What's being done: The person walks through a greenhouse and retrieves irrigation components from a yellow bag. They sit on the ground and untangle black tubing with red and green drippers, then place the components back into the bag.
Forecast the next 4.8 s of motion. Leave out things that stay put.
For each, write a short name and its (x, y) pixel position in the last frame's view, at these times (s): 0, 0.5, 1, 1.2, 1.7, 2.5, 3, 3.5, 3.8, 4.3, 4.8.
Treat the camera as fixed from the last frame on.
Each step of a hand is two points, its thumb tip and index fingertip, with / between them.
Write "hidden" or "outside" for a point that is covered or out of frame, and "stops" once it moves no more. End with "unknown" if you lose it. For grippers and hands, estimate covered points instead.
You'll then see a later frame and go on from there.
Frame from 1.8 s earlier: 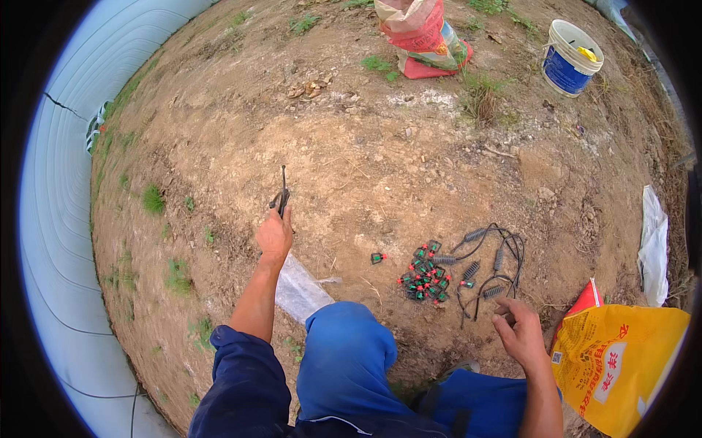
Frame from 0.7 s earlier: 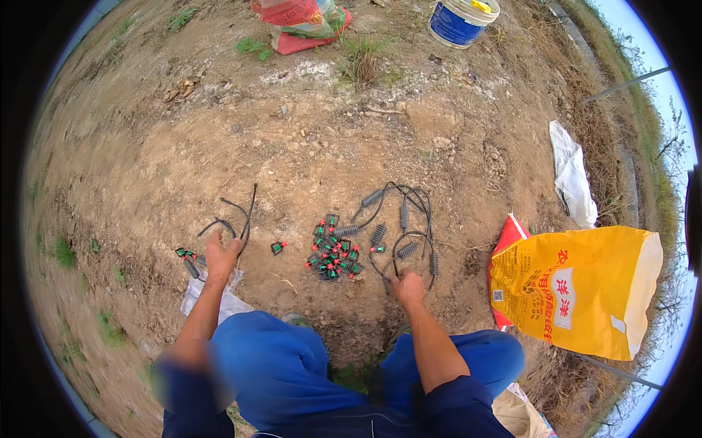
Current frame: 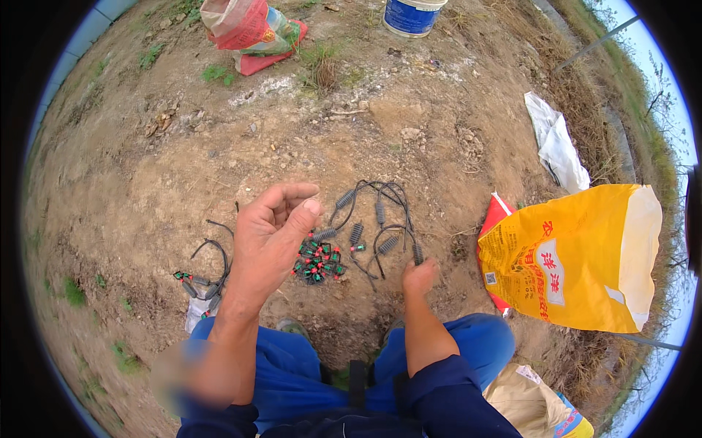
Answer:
black tube with grey ribbed weight: (418, 254) (414, 251) (388, 265) (381, 260) (365, 241) (362, 240) (360, 290) (400, 260) (411, 254) (462, 246) (449, 246)
left hand: (313, 206)/(314, 192) (362, 222)/(361, 219) (379, 233)/(388, 251) (360, 220)/(375, 231) (342, 191)/(358, 207) (353, 188)/(363, 213) (387, 252)/(399, 259) (386, 292)/(376, 308) (322, 269)/(315, 263) (323, 271)/(320, 267) (347, 238)/(348, 236)
right hand: (414, 259)/(426, 259) (417, 261)/(419, 265) (403, 274)/(400, 275) (395, 276)/(390, 274) (386, 276)/(378, 260) (396, 270)/(374, 253) (379, 296)/(363, 268) (411, 247)/(404, 238) (404, 256)/(394, 231) (422, 249)/(423, 250) (409, 250)/(406, 229)

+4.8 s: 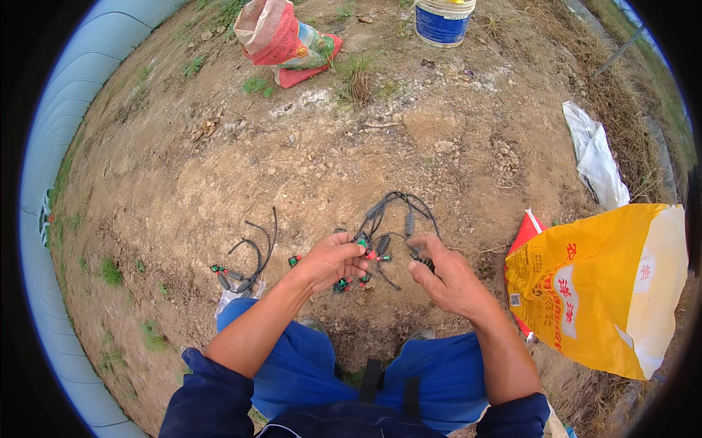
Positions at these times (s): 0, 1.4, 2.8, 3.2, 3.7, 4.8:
black tube with grey ribbed weight: (426, 265) (367, 280) (352, 276) (340, 300) (307, 308) (230, 268)
green and red sprinkler head: (365, 247) (372, 269) (367, 259) (365, 258) (330, 262) (240, 287)
left hand: (363, 247)/(365, 245) (381, 245)/(379, 266) (371, 241)/(366, 267) (371, 234)/(370, 255) (338, 249)/(330, 260) (240, 280)/(236, 280)
right hand: (414, 264)/(416, 243) (376, 282)/(386, 253) (373, 267)/(364, 268) (384, 251)/(376, 258) (377, 237)/(366, 251) (379, 275)/(381, 259)

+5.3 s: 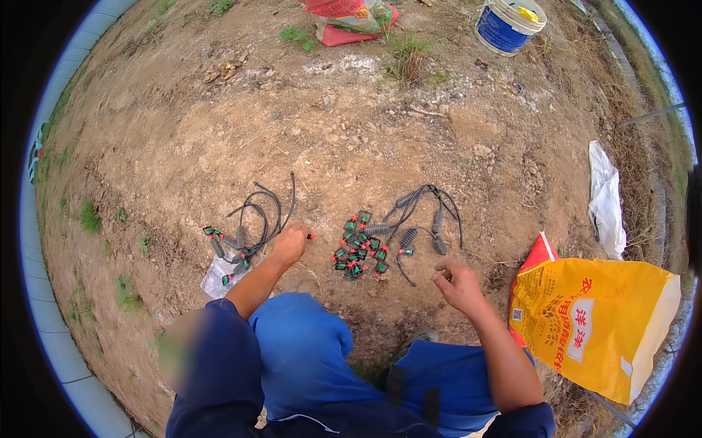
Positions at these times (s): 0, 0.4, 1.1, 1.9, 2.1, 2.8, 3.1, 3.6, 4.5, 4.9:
green and red sprinkler head: (306, 235) (291, 224) (357, 207) (438, 208) (452, 209) (428, 181) (449, 197) (452, 217) (444, 238) (437, 255)
black tube with grey ribbed weight: (406, 200) (406, 200) (406, 200) (442, 239) (452, 241) (430, 203) (456, 231) (483, 249) (484, 258) (465, 269)
left hand: (306, 243)/(303, 233) (296, 231)/(298, 231) (357, 214)/(365, 206) (438, 213)/(428, 220) (448, 211)/(450, 226) (416, 177)/(437, 194) (446, 199)/(450, 213) (442, 217)/(443, 220) (453, 212)/(436, 238) (447, 222)/(421, 245)
right hand: (436, 277)/(439, 267) (440, 233)/(446, 226) (409, 218)/(406, 214) (485, 232)/(487, 225) (492, 222)/(492, 216) (460, 244)/(457, 240) (465, 245)/(490, 200) (475, 259)/(481, 235) (465, 266)/(470, 242) (445, 278)/(452, 258)

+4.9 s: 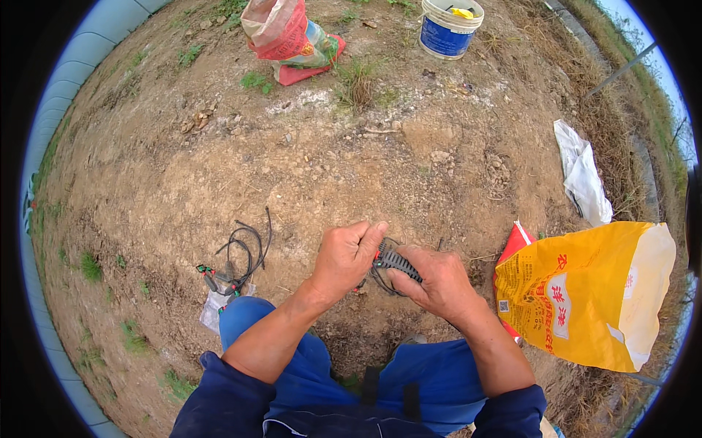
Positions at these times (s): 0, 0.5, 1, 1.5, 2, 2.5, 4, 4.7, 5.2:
green and red sprinkler head: (373, 255) (364, 266) (318, 232) (232, 279) (230, 290) hidden hidden hidden hidden
black tube with grey ribbed weight: (399, 263) (389, 275) (354, 232) (235, 256) (235, 265) stops
black tube with grey ribbed weight: hidden hidden hidden (382, 250) (379, 249) (421, 268) (396, 270) (415, 254) (414, 253)
left hand: (384, 226)/(367, 250) (373, 242)/(358, 263) (328, 220)/(323, 235) (228, 269)/(234, 273) (229, 277)/(231, 281) (405, 290)/(413, 254) (399, 231)/(403, 229) (337, 295)/(333, 279) (335, 278)/(333, 272)
right hand: (392, 276)/(398, 258) (378, 283)/(381, 273) (394, 224)/(407, 197) (440, 279)/(443, 275) (432, 261)/(439, 261) (439, 224)/(435, 221) (402, 284)/(399, 254) (417, 262)/(418, 250) (419, 261)/(419, 249)

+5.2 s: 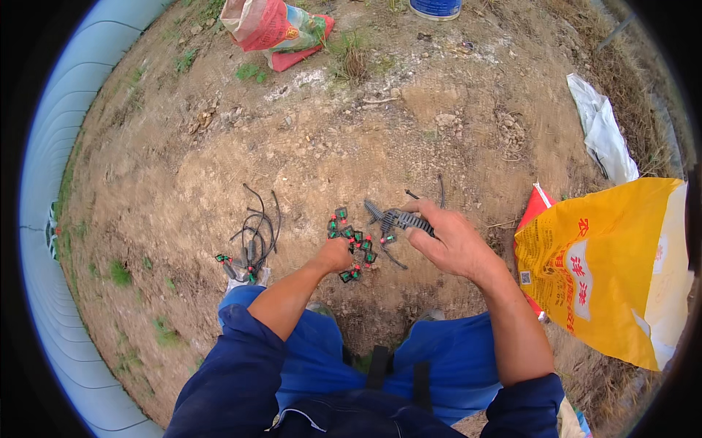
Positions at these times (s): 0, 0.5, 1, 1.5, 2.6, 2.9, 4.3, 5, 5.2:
black tube with grey ribbed weight: (414, 223) (400, 242) (385, 252) (378, 264) (361, 245) (323, 228) hidden (239, 257) (239, 257)
green and red sprinkler head: (348, 250) (354, 228) (356, 242) (353, 255) (333, 235) (289, 236) hidden (244, 275) (244, 275)
short black tube piece: (393, 258) hidden hidden hidden hidden hidden (389, 254) (374, 276) (415, 269)
left hand: (347, 255)/(345, 250) (353, 207)/(359, 222) (362, 206)/(360, 237) (365, 227)/(354, 248) (331, 260)/(346, 220) (307, 245)/(310, 223) (320, 200)/(323, 194) (407, 257)/(412, 263) (421, 282)/(417, 271)
right hand: (411, 231)/(413, 219) (389, 250)/(389, 230) (374, 265)/(375, 240) (363, 275)/(373, 255) (346, 260)/(348, 241) (344, 237)/(343, 222) (402, 259)/(403, 256) (420, 268)/(421, 270) (446, 253)/(448, 250)

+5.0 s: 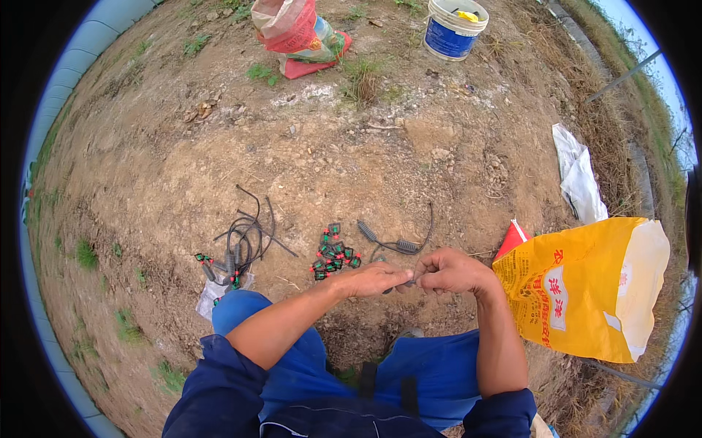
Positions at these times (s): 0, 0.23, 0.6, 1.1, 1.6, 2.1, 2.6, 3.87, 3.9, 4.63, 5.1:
short black tube piece: (401, 285) (419, 284) (435, 258) (435, 258) (435, 258) (435, 258) (435, 258) (435, 258) (435, 258) (435, 258) hidden
black tube with grey ribbed weight: (366, 231) (366, 231) (368, 230) (401, 276) (400, 274) (407, 260) (422, 253) (417, 251) (416, 251) (400, 268) (391, 245)
green and red sprinkler head: hidden hidden hidden hidden hidden (327, 250) (389, 261) (382, 248) (381, 248) (379, 261) (364, 242)
left hand: (407, 274)/(407, 280) (414, 298)/(407, 289) (395, 334)/(393, 324) (312, 270)/(306, 266) (333, 255)/(325, 248) (332, 251)/(329, 251) (399, 257)/(408, 247) (387, 213)/(381, 244) (387, 213)/(380, 244) (388, 237)/(372, 258) (377, 220)/(362, 240)
right hand: (422, 284)/(421, 286) (432, 274)/(434, 272) (373, 242)/(381, 232) (392, 254)/(399, 242) (410, 288)/(403, 273) (395, 273)/(391, 256) (406, 266)/(398, 244) (401, 264)/(402, 245) (401, 264)/(401, 245) (384, 279)/(390, 266) (372, 253)/(377, 236)

